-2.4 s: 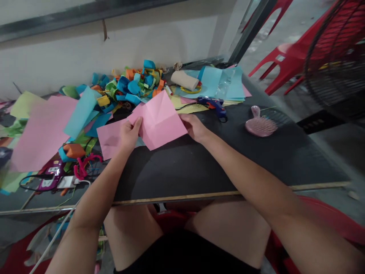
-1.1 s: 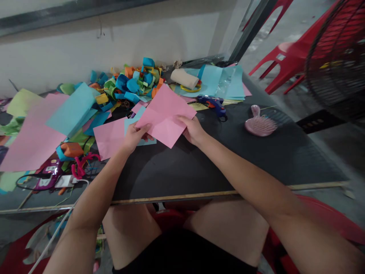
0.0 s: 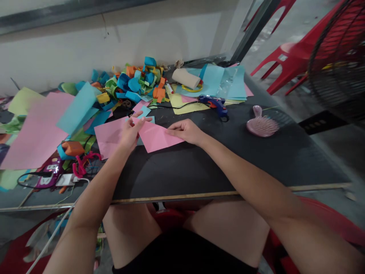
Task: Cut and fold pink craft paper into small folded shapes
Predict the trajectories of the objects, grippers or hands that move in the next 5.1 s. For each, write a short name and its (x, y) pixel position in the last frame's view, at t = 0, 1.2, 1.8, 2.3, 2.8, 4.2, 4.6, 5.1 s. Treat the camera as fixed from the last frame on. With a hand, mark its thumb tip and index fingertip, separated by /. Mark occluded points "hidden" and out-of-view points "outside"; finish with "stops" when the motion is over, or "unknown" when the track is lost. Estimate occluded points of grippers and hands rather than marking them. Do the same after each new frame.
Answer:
creased pink origami paper: (157, 136) (157, 128) (164, 136) (170, 133) (168, 133) (159, 124) (157, 127) (156, 127)
left hand: (146, 117)/(145, 115) (157, 125)/(150, 118) (160, 131)/(163, 129) (154, 135)/(169, 124) (162, 140)/(167, 121) (147, 122)/(145, 129) (158, 127)/(153, 131) (156, 127)/(148, 136)
right hand: (165, 132)/(165, 134) (165, 129)/(166, 129) (162, 130)/(162, 129) (172, 115)/(163, 122) (168, 125)/(163, 120) (164, 130)/(165, 136) (163, 131)/(162, 137) (166, 127)/(161, 133)

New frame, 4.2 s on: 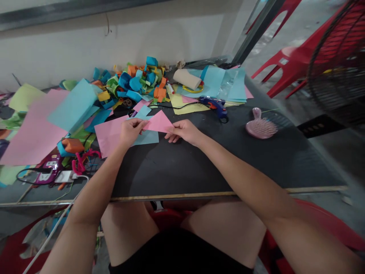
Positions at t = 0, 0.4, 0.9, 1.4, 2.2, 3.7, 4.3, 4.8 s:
creased pink origami paper: (159, 123) (157, 126) (157, 126) (166, 134) (164, 136) (177, 123) (167, 127) (180, 137)
left hand: (148, 121)/(145, 128) (158, 126)/(153, 130) (156, 126)/(148, 135) (162, 134)/(159, 137) (160, 127)/(159, 131) (148, 122)/(151, 125) (157, 129)/(158, 130) (162, 129)/(159, 115)
right hand: (164, 129)/(165, 135) (163, 131)/(162, 137) (166, 126)/(161, 132) (166, 126)/(165, 131) (163, 130)/(164, 136) (180, 111)/(181, 112) (172, 119)/(171, 121) (176, 117)/(171, 122)

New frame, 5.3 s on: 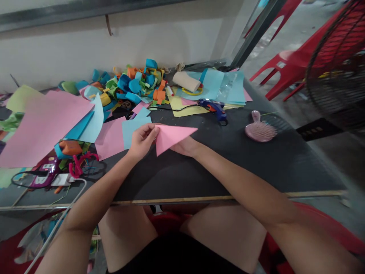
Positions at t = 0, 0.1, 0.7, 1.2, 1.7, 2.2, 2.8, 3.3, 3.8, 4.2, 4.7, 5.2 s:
creased pink origami paper: (171, 137) (164, 134) (160, 143) (165, 138) (163, 137) (160, 130) (163, 138) (162, 124) (166, 129) (162, 132) (166, 133) (164, 137)
left hand: (157, 127)/(158, 133) (154, 124)/(154, 129) (161, 132)/(155, 143) (162, 138)/(163, 139) (160, 135)/(163, 133) (155, 127)/(157, 129) (155, 127)/(155, 121) (145, 121)/(152, 120) (159, 131)/(161, 129) (160, 133)/(162, 132) (162, 137)/(164, 136) (160, 133)/(162, 135)
right hand: (163, 128)/(159, 129) (168, 124)/(162, 129) (167, 133)/(166, 134) (168, 134)/(167, 135) (171, 133)/(172, 134) (177, 128)/(177, 128) (163, 131)/(157, 126) (172, 119)/(170, 122) (165, 130)/(163, 127) (166, 131)/(164, 132) (169, 135)/(168, 136) (173, 133)/(173, 134)

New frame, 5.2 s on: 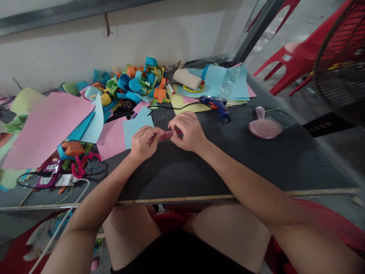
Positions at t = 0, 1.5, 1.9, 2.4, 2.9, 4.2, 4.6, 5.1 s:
creased pink origami paper: (165, 136) (168, 134) (165, 131) (158, 126) (155, 129) stops
left hand: (161, 132)/(162, 134) (163, 138)/(166, 138) (159, 133)/(162, 133) (148, 122)/(147, 126) stops
right hand: (174, 132)/(174, 133) (170, 136)/(169, 137) (175, 131)/(175, 133) (179, 125)/(179, 126) (178, 119)/(177, 117) (187, 130)/(193, 123) (185, 139)/(192, 126) (188, 140)/(194, 128)

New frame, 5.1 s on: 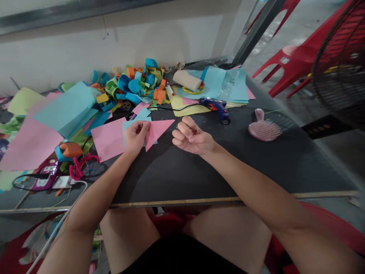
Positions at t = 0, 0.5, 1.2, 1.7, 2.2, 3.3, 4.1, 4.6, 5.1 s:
creased pink origami paper: (156, 131) (157, 131) (157, 129) (167, 135) (171, 139) (166, 150) (160, 129) (163, 129) (163, 133)
left hand: (148, 123)/(149, 125) (148, 123)/(149, 125) (147, 122)/(148, 125) (159, 135)/(161, 135) (161, 138)/(164, 140) (163, 136)/(159, 127) (161, 136)/(159, 121) (160, 137)/(163, 136) (161, 139)/(164, 140)
right hand: (188, 142)/(194, 130) (201, 133)/(195, 125) (164, 130)/(163, 127) (172, 137)/(177, 128) (171, 138)/(174, 138) (171, 129)/(179, 122) (172, 127)/(174, 136) (168, 135)/(168, 130) (169, 139)/(166, 137)

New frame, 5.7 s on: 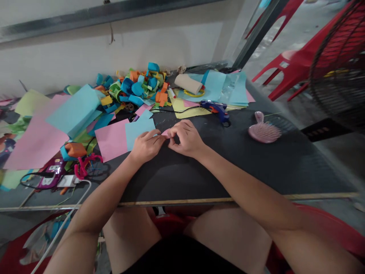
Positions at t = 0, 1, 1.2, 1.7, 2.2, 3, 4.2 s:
creased pink origami paper: (167, 134) (170, 138) (162, 130) (166, 134) (166, 134) (174, 140) (167, 137)
left hand: (163, 139)/(165, 140) (161, 137)/(168, 138) (150, 126)/(153, 125) (164, 137)/(166, 131) (163, 138)/(166, 136) (168, 145)/(173, 142) (165, 144)/(169, 142)
right hand: (173, 138)/(171, 139) (173, 140)/(172, 138) (178, 137)/(179, 134) (168, 132)/(167, 137) (171, 136)/(168, 137) (173, 142)/(175, 144) (172, 142)/(171, 139)

